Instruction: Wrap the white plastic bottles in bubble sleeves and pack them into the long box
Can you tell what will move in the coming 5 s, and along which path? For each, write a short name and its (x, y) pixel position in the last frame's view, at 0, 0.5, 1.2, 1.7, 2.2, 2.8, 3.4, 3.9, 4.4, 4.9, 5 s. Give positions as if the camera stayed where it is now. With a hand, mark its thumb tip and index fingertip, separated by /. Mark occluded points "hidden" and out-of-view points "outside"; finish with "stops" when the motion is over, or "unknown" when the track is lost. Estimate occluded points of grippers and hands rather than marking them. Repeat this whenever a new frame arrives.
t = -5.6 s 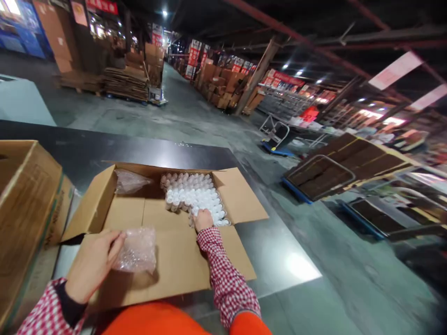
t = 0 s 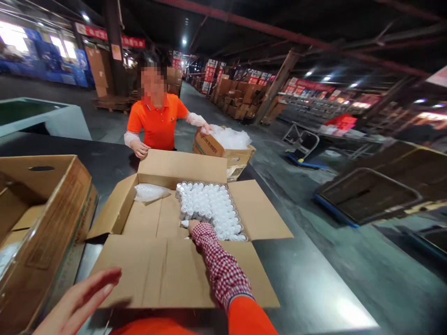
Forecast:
white plastic spray bottle: hidden (195, 216) (219, 287) (144, 309) outside outside outside outside outside outside outside
bubble wrap sleeve: hidden hidden (166, 278) (109, 328) outside outside outside outside outside (142, 313) (142, 315)

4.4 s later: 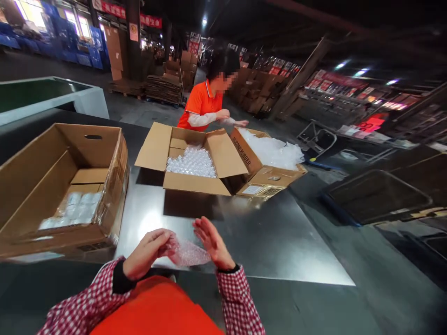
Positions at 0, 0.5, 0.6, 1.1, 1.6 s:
white plastic spray bottle: (183, 255) (179, 251) (183, 248) (178, 241) (133, 186)
bubble wrap sleeve: (187, 253) (186, 232) (189, 230) (179, 226) (133, 183)
left hand: (171, 232)/(175, 239) (177, 239)/(169, 211) (174, 244)/(166, 214) (169, 237)/(175, 227) (120, 201)/(129, 198)
right hand: (210, 259)/(198, 224) (190, 248)/(186, 241) (192, 248)/(188, 244) (193, 233)/(186, 231) (143, 181)/(141, 182)

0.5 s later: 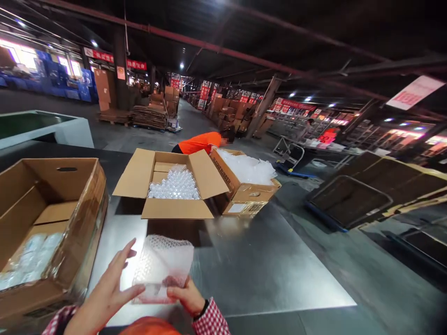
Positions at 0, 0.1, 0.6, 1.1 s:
white plastic spray bottle: (155, 294) (158, 291) (149, 283) (96, 222)
bubble wrap sleeve: (163, 268) (166, 264) (151, 262) (96, 219)
left hand: (147, 280)/(142, 245) (144, 287)/(139, 248) (135, 281)/(145, 266) (74, 244)/(88, 238)
right hand: (166, 289)/(164, 280) (168, 289)/(166, 283) (167, 269)/(161, 267) (108, 215)/(109, 215)

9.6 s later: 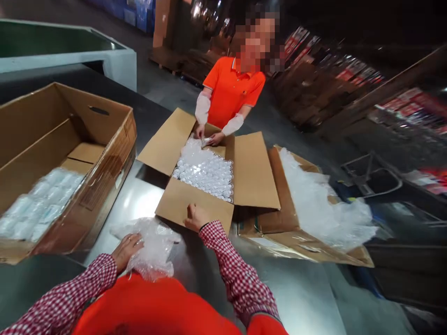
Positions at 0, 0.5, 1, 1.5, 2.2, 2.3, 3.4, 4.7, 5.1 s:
pile of bubble wrap sleeves: hidden (170, 225) (170, 246) (163, 253) (152, 259) stops
bubble wrap sleeve: hidden hidden hidden hidden (203, 274) (201, 276) (171, 267) (149, 228) (147, 230)
white plastic spray bottle: hidden hidden hidden hidden hidden hidden hidden (183, 168) (161, 194)
right hand: (186, 222)/(189, 212) (191, 209)/(188, 208) (186, 254)/(191, 234) (195, 272)/(192, 264) (216, 269)/(206, 269) (212, 272)/(202, 270) (167, 266)/(174, 272) (182, 169)/(182, 164) (173, 198)/(175, 185)

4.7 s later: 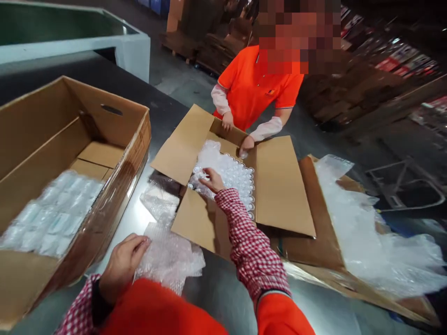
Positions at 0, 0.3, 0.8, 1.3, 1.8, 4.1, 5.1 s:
bubble wrap sleeve: (166, 256) (164, 259) (170, 329) outside outside hidden hidden
white plastic spray bottle: (203, 177) (187, 230) outside outside outside hidden hidden
bubble wrap sleeve: hidden hidden hidden hidden hidden (156, 257) (154, 286)
left hand: (151, 240)/(151, 246) (154, 236)/(155, 241) (169, 295)/(170, 296) (181, 323)/(180, 324) outside/(188, 326) unknown
right hand: (201, 179)/(202, 172) (203, 239)/(205, 218) outside/(174, 331) (167, 314)/(168, 302) outside/(228, 283) (177, 257)/(175, 259) (188, 265)/(185, 260)

